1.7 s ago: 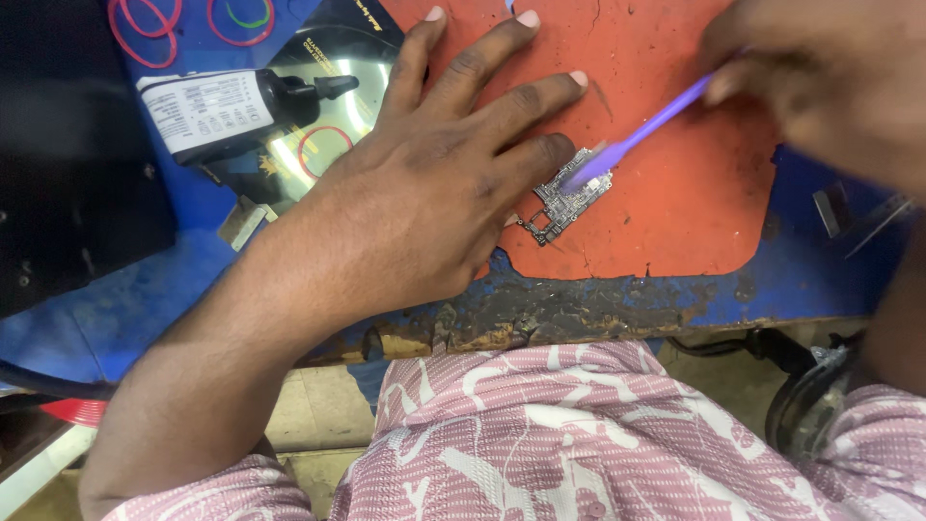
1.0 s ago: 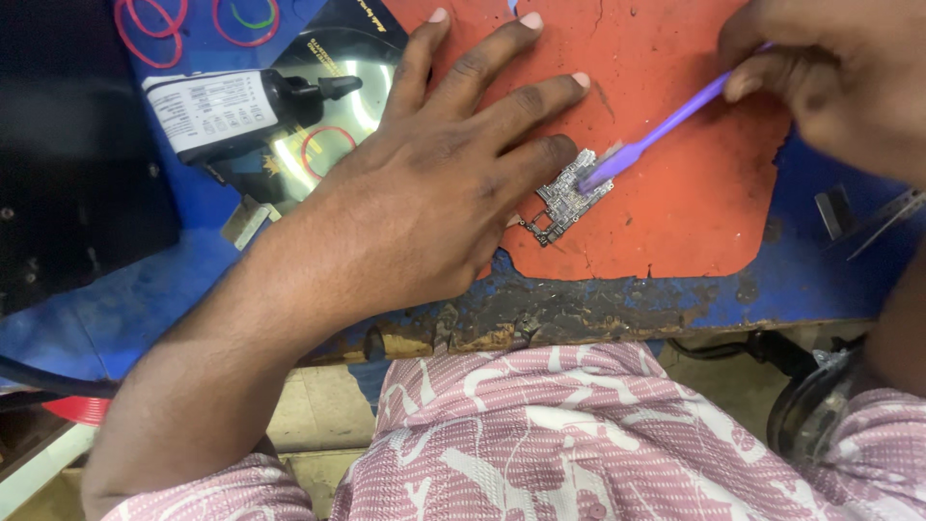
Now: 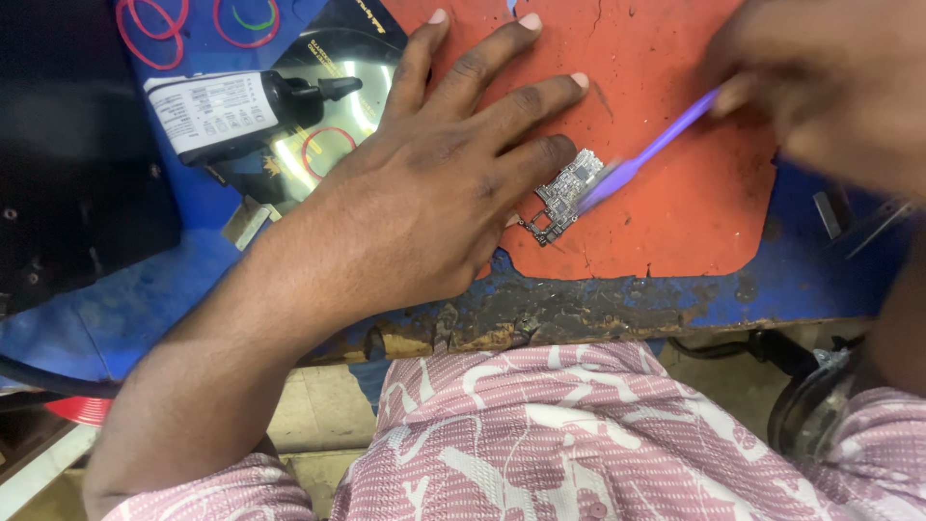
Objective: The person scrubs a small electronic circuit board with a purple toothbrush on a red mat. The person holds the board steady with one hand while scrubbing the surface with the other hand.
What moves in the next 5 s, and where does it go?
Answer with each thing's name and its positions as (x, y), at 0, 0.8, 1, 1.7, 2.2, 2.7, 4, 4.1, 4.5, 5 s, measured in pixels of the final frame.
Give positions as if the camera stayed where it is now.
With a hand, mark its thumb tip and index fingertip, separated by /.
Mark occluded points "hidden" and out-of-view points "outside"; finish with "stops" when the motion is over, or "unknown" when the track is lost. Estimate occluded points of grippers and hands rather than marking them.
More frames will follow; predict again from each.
purple toothbrush: (666, 137) (630, 157) (611, 161) (602, 162) (647, 113) (618, 149) (648, 147) (667, 128) (627, 167) (664, 134)
right hand: (707, 86)/(703, 87) (743, 119)/(679, 99) (680, 107)/(677, 87) (687, 132)/(692, 113) (691, 52)/(688, 73) (725, 97)/(689, 101) (700, 92)/(696, 97) (707, 119)/(692, 112) (738, 138)/(699, 112) (709, 69)/(705, 77)

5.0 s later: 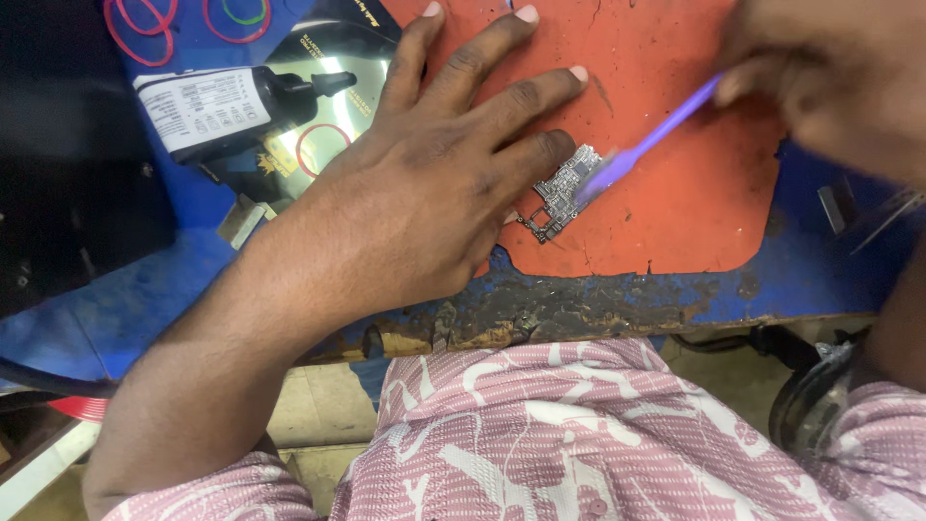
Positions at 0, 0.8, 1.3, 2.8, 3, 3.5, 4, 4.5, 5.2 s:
purple toothbrush: (666, 129) (608, 151) (660, 107) (625, 170) (643, 154) (645, 150) (619, 136) (636, 121) (728, 57)
left hand: (505, 214)/(556, 147) (500, 218)/(555, 155) (502, 217)/(559, 146) (507, 213)/(560, 149) (508, 210)/(561, 149) (519, 212)/(564, 148) (504, 215)/(559, 151) (510, 214)/(561, 146) (509, 199)/(537, 139)
right hand: (712, 63)/(708, 71) (694, 101)/(701, 97) (705, 59)/(707, 66) (718, 134)/(703, 119) (755, 117)/(712, 91) (701, 86)/(692, 94) (719, 106)/(703, 97) (699, 101)/(698, 91) (724, 78)/(753, 58)

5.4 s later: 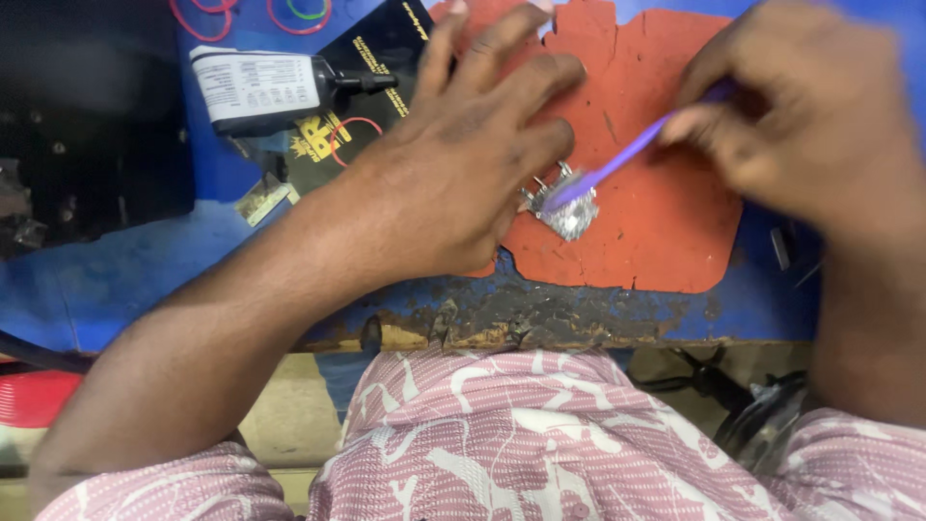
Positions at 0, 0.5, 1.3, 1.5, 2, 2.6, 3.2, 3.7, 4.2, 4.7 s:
purple toothbrush: (634, 148) (627, 162) (619, 160) (641, 138) (632, 143) (643, 133) (648, 135) (621, 171) (649, 148) (631, 179)
left hand: (500, 194)/(549, 153) (510, 215)/(548, 167) (507, 209)/(555, 160) (496, 191)/(561, 148) (495, 187)/(563, 144) (487, 196)/(556, 146) (490, 197)/(557, 155) (496, 194)/(555, 159) (497, 203)/(554, 157) (497, 193)/(557, 159)
right hand: (670, 130)/(707, 104) (657, 143)/(687, 115) (666, 152)/(702, 127) (674, 125)/(708, 99) (673, 129)/(710, 105) (683, 123)/(709, 96) (674, 115)/(710, 98) (683, 149)/(715, 128) (668, 124)/(705, 104) (677, 149)/(708, 129)

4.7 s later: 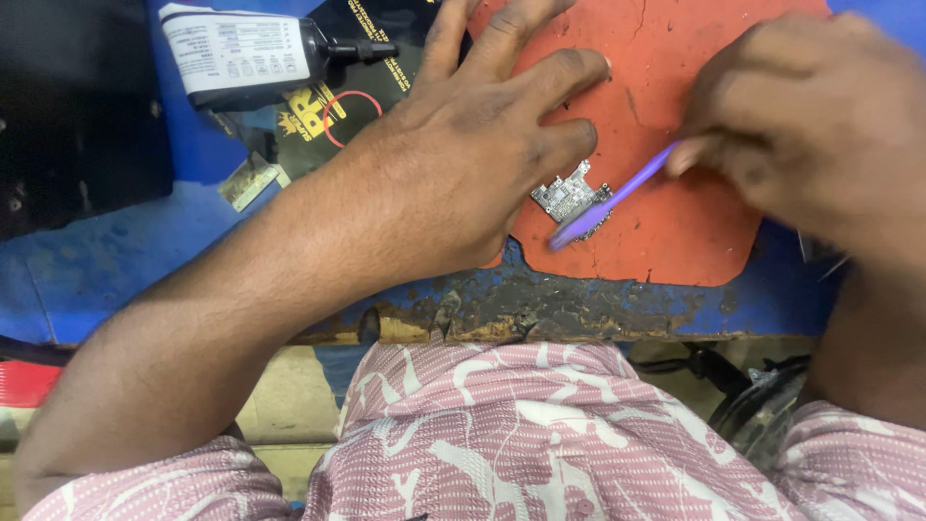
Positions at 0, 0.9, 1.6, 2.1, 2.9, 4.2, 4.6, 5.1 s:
purple toothbrush: (637, 179) (638, 195) (651, 161) (619, 168) (658, 135) (657, 160) (631, 198) (659, 178)
left hand: (503, 187)/(569, 155) (500, 190)/(562, 160) (507, 189)/(563, 162) (507, 200)/(568, 164) (509, 187)/(565, 156) (494, 216)/(560, 165) (499, 197)/(554, 163) (512, 186)/(556, 161)
right hand: (684, 152)/(718, 134) (695, 163)/(722, 143) (685, 136)/(713, 104) (669, 150)/(697, 126) (681, 118)/(718, 102) (687, 138)/(712, 118) (689, 173)/(709, 159) (683, 149)/(712, 120)

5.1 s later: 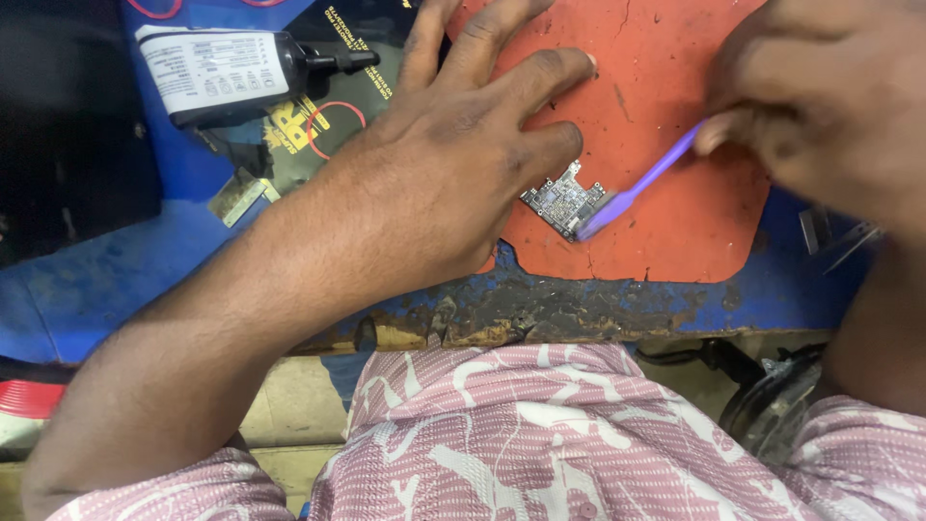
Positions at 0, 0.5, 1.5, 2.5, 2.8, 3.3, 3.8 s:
purple toothbrush: (657, 171) (635, 174) (648, 129) (619, 153) (626, 158) (659, 141) (622, 188)
left hand: (502, 186)/(545, 160) (506, 184)/(550, 161) (504, 189)/(551, 157) (500, 192)/(541, 172) (502, 188)/(545, 168) (492, 193)/(548, 159) (488, 199)/(546, 161)
right hand: (681, 140)/(710, 108) (696, 143)/(700, 128) (667, 103)/(692, 90) (680, 135)/(695, 119) (680, 144)/(690, 121) (678, 120)/(702, 104) (688, 164)/(698, 144)

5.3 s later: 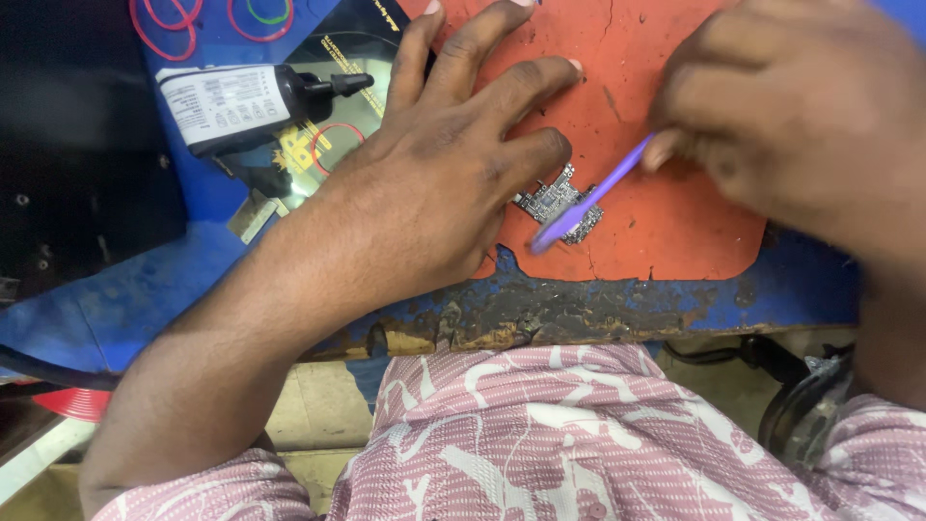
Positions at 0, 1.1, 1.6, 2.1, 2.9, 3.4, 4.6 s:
purple toothbrush: (615, 177) (639, 130) (599, 174) (641, 143) (628, 192) (651, 164) (648, 174)
right hand: (687, 142)/(693, 126) (662, 104)/(681, 87) (678, 156)/(699, 141) (703, 93)/(679, 97) (687, 167)/(694, 142) (753, 112)/(714, 112) (689, 141)/(696, 112)

